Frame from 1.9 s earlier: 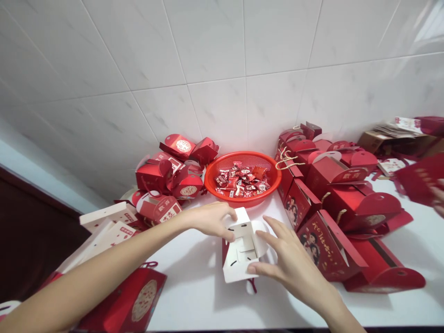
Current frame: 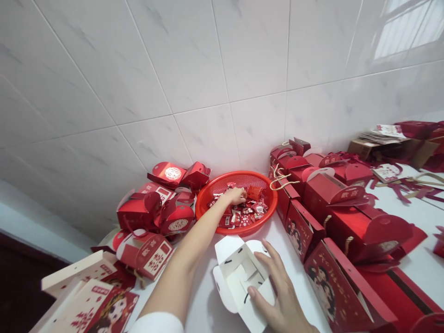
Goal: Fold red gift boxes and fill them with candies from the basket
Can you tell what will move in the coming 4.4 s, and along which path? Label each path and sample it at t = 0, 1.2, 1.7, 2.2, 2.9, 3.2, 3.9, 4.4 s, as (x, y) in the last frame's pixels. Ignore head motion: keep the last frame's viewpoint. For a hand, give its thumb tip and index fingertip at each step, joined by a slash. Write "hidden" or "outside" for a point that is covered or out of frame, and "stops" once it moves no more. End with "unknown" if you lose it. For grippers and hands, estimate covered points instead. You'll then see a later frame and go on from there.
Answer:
small red gift box with round gold emblem: (243, 280) (244, 281) (244, 283) (246, 283) (248, 285) (248, 294) (251, 288) (250, 295)
handful of red wrapped candies: hidden (242, 196) (238, 196) (246, 245) (246, 303) (246, 303) hidden hidden
left hand: (246, 202)/(246, 199) (247, 202)/(249, 201) (248, 198)/(246, 196) (249, 259)/(256, 248) (220, 288)/(232, 256) (218, 298)/(232, 268) (241, 326)/(245, 301) (242, 298)/(228, 284)
right hand: (252, 286)/(254, 256) (253, 286)/(253, 257) (254, 284)/(254, 258) (263, 276)/(262, 258) (271, 282)/(269, 258) (275, 318)/(261, 270) (257, 278)/(262, 247) (258, 288)/(251, 275)

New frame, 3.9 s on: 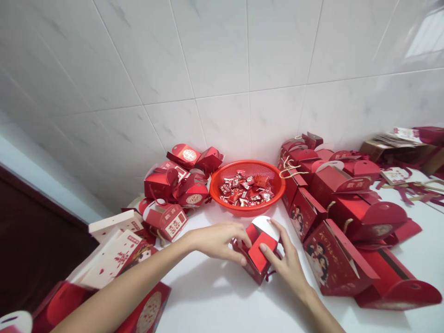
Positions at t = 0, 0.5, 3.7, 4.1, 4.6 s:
small red gift box with round gold emblem: (258, 248) (256, 252) (398, 192) stops
red gift box with rectangular label: (165, 219) (165, 219) (165, 226) (186, 244) (260, 253)
left hand: (250, 269)/(253, 256) (250, 255)/(238, 244) (165, 219)/(157, 218) (190, 226)/(182, 229) (261, 259)/(262, 258)
right hand: (263, 243)/(268, 221) (263, 249)/(258, 240) unknown

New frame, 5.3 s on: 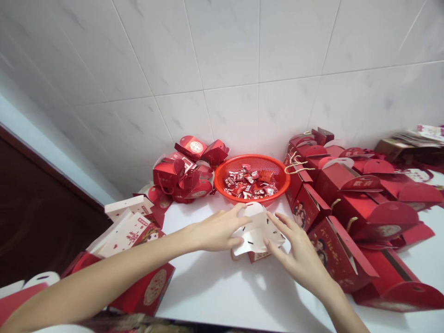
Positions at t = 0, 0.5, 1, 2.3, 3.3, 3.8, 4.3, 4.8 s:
left hand: (241, 240)/(252, 226) (242, 262)/(252, 223) (243, 249)/(252, 219) (262, 178)/(259, 176) (258, 197)/(261, 192) (258, 181)/(254, 180) (259, 182)/(257, 181) (254, 181)/(256, 183)
right hand: (268, 238)/(267, 213) (265, 265)/(276, 222) (263, 262)/(268, 220) (259, 257)/(266, 219) stops

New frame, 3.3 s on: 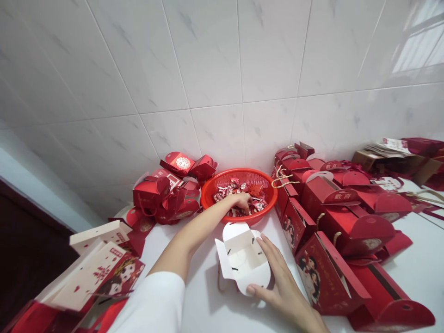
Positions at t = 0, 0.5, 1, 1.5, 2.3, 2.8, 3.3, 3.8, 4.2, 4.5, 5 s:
handful of red wrapped candies: hidden hidden hidden hidden hidden hidden hidden hidden hidden (251, 205) (242, 199)
left hand: (247, 214)/(251, 208) (246, 198)/(243, 197) (247, 198)/(246, 197) (242, 198)/(244, 200) (241, 204)/(241, 209) (238, 218)/(244, 213) (244, 199)/(239, 203) (242, 197)/(239, 199) (251, 209)/(259, 202) (245, 216)/(258, 216) (253, 200)/(250, 204)

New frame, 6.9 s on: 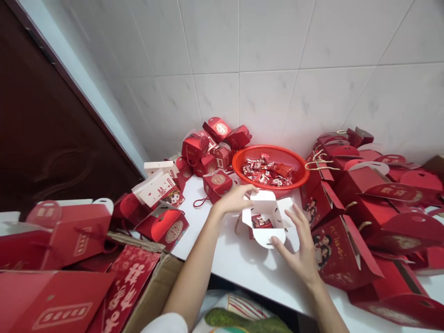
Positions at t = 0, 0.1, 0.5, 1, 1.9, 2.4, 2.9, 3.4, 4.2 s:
red gift box with rectangular label: (266, 220) (265, 219) (261, 219) (263, 222) (265, 222) (271, 228) (270, 232) (270, 243) (273, 238)
left hand: (253, 203)/(258, 194) (250, 205)/(254, 192) (248, 209)/(249, 199) (251, 210)/(255, 204) (243, 202)/(256, 194) (260, 205)/(270, 199) (271, 219)/(267, 195) (266, 223)/(269, 219) (275, 249)/(271, 225)
right hand: (275, 233)/(284, 210) (275, 232)/(286, 209) (278, 231)/(294, 207) (278, 236)/(280, 213) (279, 238)/(274, 214) (276, 241)/(273, 217) (270, 245)/(270, 222) (293, 251)/(277, 225) (284, 227)/(282, 221)

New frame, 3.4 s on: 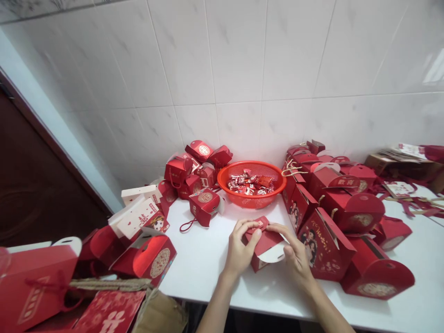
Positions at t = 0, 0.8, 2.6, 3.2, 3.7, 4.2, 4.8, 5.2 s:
red gift box with rectangular label: (264, 243) (267, 244) (403, 184) (386, 191) stops
red gift box with round emblem and red cord: (205, 205) (205, 205) (205, 205) (205, 205) (205, 204) (217, 218) (251, 235) (258, 237)
left hand: (258, 229)/(260, 225) (271, 255)/(263, 232) (256, 239)/(258, 238) (260, 243)/(266, 247) (218, 224)/(211, 216) (205, 213)/(201, 209) (246, 234)/(240, 208) (248, 247)/(245, 218)
right hand: (285, 247)/(268, 228) (274, 229)/(272, 225) (388, 186)/(418, 170) unknown

